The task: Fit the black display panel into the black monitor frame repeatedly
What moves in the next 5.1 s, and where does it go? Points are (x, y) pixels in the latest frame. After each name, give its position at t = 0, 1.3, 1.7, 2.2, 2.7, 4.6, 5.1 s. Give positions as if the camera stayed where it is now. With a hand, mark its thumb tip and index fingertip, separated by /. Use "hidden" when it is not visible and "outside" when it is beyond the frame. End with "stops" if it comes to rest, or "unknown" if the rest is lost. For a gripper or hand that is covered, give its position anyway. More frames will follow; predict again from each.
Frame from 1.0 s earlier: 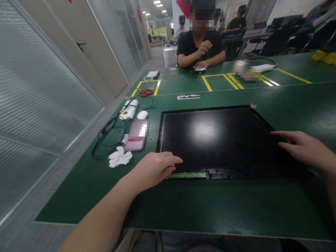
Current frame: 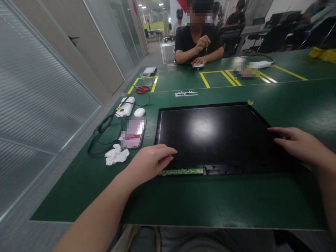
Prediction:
left hand: (169, 156)/(176, 153) (157, 147)/(162, 140) (155, 147)/(162, 136) (161, 142)/(158, 130) (157, 143)/(157, 131) (161, 137)/(156, 126) (162, 135)/(160, 126)

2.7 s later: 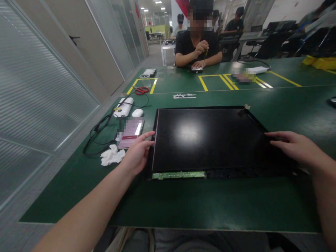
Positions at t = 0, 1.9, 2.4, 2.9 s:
left hand: (154, 144)/(155, 133) (158, 139)/(153, 128) (159, 137)/(157, 127) (158, 143)/(157, 123)

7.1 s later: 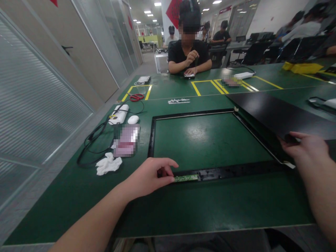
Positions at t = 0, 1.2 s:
right hand: (288, 134)/(289, 124) (280, 135)/(278, 127)

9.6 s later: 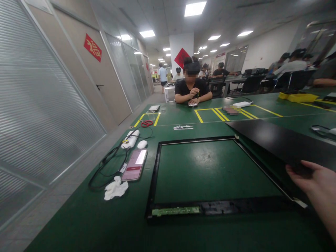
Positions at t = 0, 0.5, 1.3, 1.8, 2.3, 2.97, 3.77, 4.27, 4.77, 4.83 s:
black display panel: hidden hidden (208, 154) (202, 161) (206, 164) (207, 165) stops

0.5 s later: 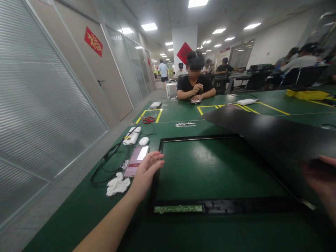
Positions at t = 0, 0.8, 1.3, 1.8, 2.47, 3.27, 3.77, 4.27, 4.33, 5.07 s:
black display panel: hidden (213, 152) (206, 159) (210, 163) (211, 164) stops
left hand: (163, 161)/(160, 154) (157, 162)/(159, 149) (152, 162)/(155, 147) (159, 167)/(159, 152) (165, 171)/(164, 156) (165, 171)/(163, 158) (166, 172)/(166, 161) (169, 173)/(168, 161) stops

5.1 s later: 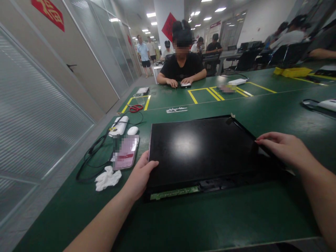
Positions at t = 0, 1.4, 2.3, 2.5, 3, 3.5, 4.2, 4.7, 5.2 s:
left hand: (161, 162)/(159, 151) (161, 162)/(159, 144) (158, 163)/(153, 148) (159, 165)/(155, 151) (162, 165)/(156, 153) (163, 166)/(157, 154) (160, 165)/(158, 149) (170, 181)/(176, 167) (157, 189)/(169, 182)

